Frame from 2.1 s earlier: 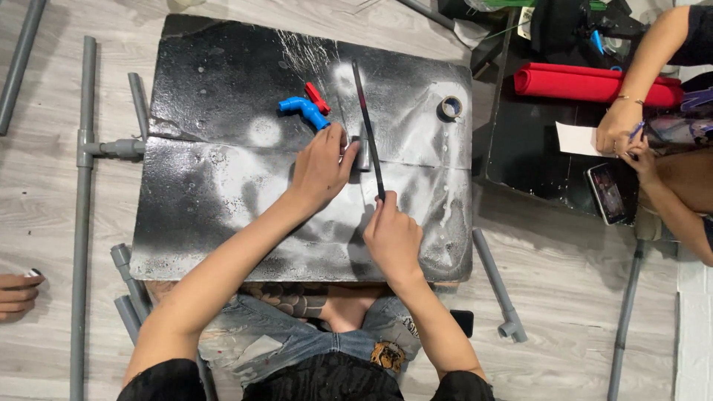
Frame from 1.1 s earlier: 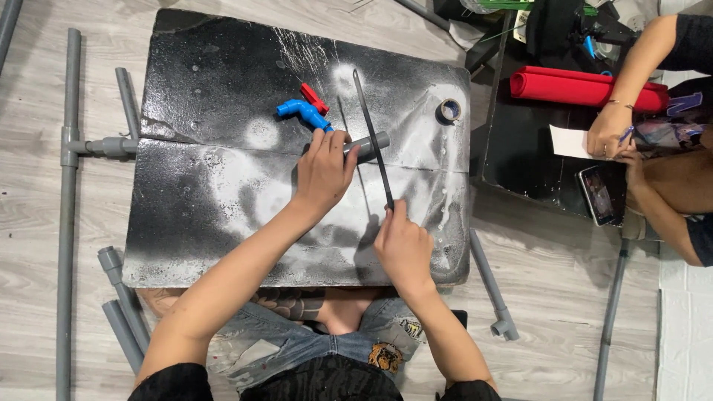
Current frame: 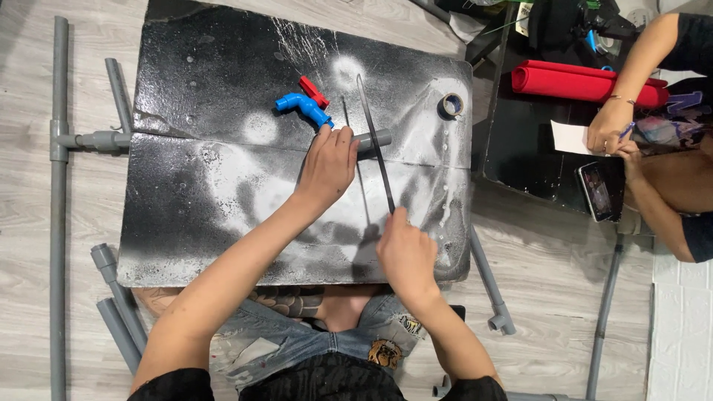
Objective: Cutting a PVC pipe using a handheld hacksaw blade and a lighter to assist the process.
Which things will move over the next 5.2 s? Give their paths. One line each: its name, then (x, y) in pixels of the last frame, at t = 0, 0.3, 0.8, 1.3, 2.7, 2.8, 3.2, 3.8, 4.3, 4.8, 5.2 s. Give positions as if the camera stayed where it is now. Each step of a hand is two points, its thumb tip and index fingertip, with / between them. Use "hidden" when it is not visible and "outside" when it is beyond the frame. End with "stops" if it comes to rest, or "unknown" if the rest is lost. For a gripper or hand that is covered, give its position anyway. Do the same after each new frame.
hacksaw blade with dark handle: (377, 150) (365, 103) (367, 112) (366, 105) (390, 174) (381, 145) (388, 171) (378, 144) (380, 147) (382, 151) (387, 168)
left hand: (359, 139)/(350, 142) (361, 141)/(350, 143) (362, 142)/(350, 144) (364, 144)/(351, 145) (365, 148)/(352, 141) stops
right hand: (394, 219)/(394, 227) (379, 171)/(385, 180) (380, 177)/(388, 190) (378, 172)/(385, 185) (406, 242)/(417, 258) (396, 213)/(400, 227) (405, 237)/(414, 255) (391, 211)/(400, 226) (395, 213)/(401, 228) (399, 220)/(405, 230) (405, 237)/(414, 250)

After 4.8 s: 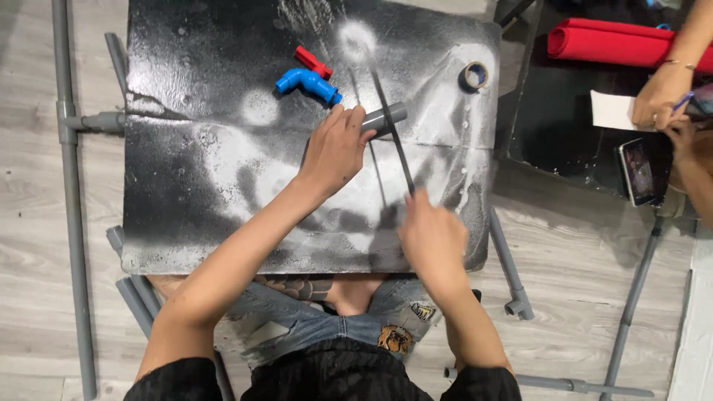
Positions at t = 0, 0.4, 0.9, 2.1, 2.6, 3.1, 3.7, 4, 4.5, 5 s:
hacksaw blade with dark handle: (392, 126) (398, 145) (394, 139) (382, 109) (391, 133) (374, 69) (382, 75) (393, 130) (384, 103) (395, 138)
right hand: (409, 201)/(416, 211) (415, 220)/(425, 233) (412, 213)/(420, 230) (404, 180)/(404, 198) (411, 205)/(417, 224) (388, 130)/(393, 149) (395, 145)/(400, 165) (408, 205)/(416, 225) (396, 167)/(399, 188) (411, 212)/(421, 234)

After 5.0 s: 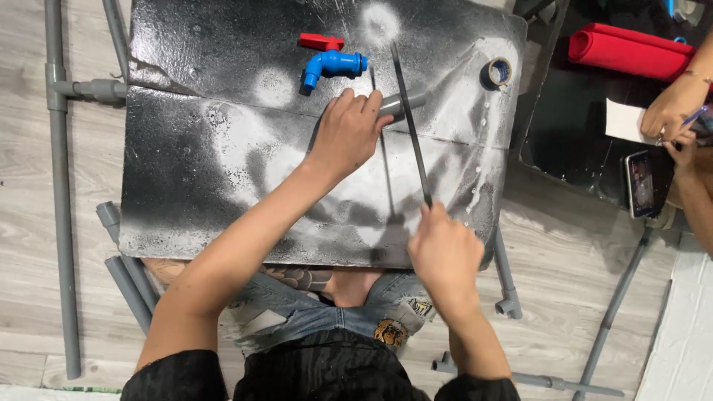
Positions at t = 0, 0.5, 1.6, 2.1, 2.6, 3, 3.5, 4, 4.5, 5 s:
hacksaw blade with dark handle: (412, 128) (406, 91) (408, 117) (400, 88) (395, 71) (396, 82) (402, 97) (412, 126) (416, 137) (415, 138)
left hand: (394, 116)/(375, 104) (394, 116)/(377, 107) (393, 112)/(372, 113) stops
right hand: (422, 209)/(430, 231) (418, 167)/(418, 189) (421, 199)/(424, 220) (411, 166)/(411, 187) (405, 145)/(411, 162) (414, 162)/(417, 178) (416, 179)/(421, 192) (432, 202)/(435, 220) (430, 214)/(438, 234) (431, 215)/(436, 236)

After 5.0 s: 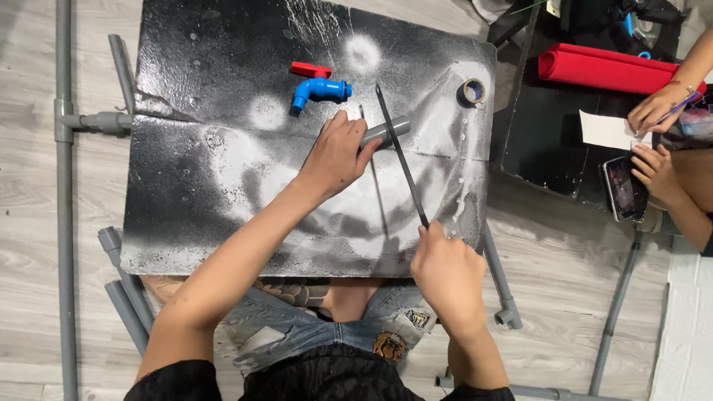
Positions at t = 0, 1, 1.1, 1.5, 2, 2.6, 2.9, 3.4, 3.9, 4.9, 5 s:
hacksaw blade with dark handle: (403, 159) (391, 128) (401, 157) (378, 103) (377, 87) (378, 91) (401, 155) (374, 84) (387, 112) (390, 134) (382, 101)
right hand: (423, 229)/(429, 250) (408, 200)/(414, 216) (422, 227)/(428, 244) (400, 172)/(404, 187) (394, 155)/(400, 171) (396, 156)/(400, 171) (418, 225)/(429, 243) (394, 158)/(400, 176) (398, 169)/(401, 190) (410, 207)/(413, 220) (391, 165)/(394, 177)

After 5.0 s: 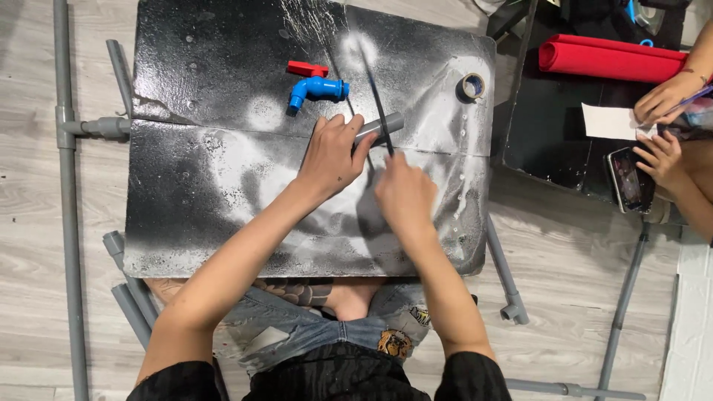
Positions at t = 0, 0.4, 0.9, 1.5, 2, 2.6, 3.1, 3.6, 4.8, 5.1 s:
hacksaw blade with dark handle: (377, 98) (395, 151) (398, 157) (390, 142) (392, 152) (388, 141) (391, 147) (390, 144) (397, 88) (400, 89)
right hand: (388, 161)/(392, 174) (410, 220)/(420, 240) (414, 224)/(419, 245) (405, 214)/(415, 233) (410, 221)/(416, 243) (406, 215)/(414, 231) (413, 217)/(421, 237) (412, 214)/(420, 234) (412, 135)/(425, 134) (425, 137)/(422, 118)

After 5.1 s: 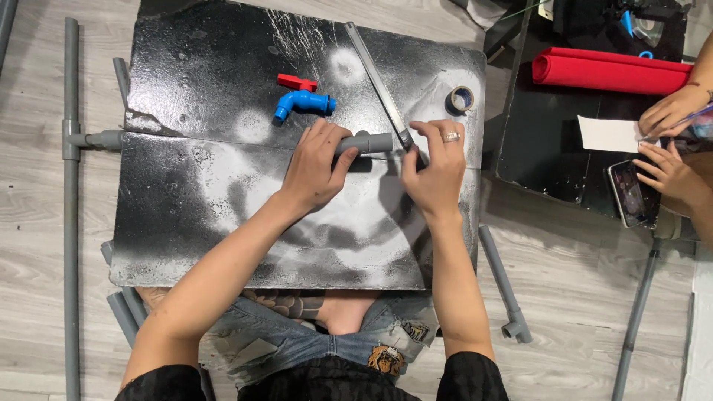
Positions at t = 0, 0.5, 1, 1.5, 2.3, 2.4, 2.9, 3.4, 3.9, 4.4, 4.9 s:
gray PVC tee fitting: (361, 143) (354, 147) (352, 158) (352, 162) (354, 147) (355, 139) (370, 141) stops
left hand: (358, 146)/(352, 142) (343, 140)/(348, 126) (342, 131)/(367, 145) (342, 134)/(365, 142) (336, 129)/(350, 125) (339, 129)/(342, 118) (362, 145)/(360, 132) (364, 146)/(360, 135) (365, 146)/(358, 130) (360, 146)/(358, 137) (362, 147)/(359, 137)
right hand: (414, 146)/(410, 126) (367, 156)/(378, 135) (360, 172)/(367, 171) (359, 173)/(363, 178) (370, 164)/(377, 156) (374, 156)/(382, 146) (380, 146)/(373, 139) (382, 150)/(378, 138) (379, 149)/(378, 139) (376, 154)/(378, 137) (378, 155)/(383, 140)

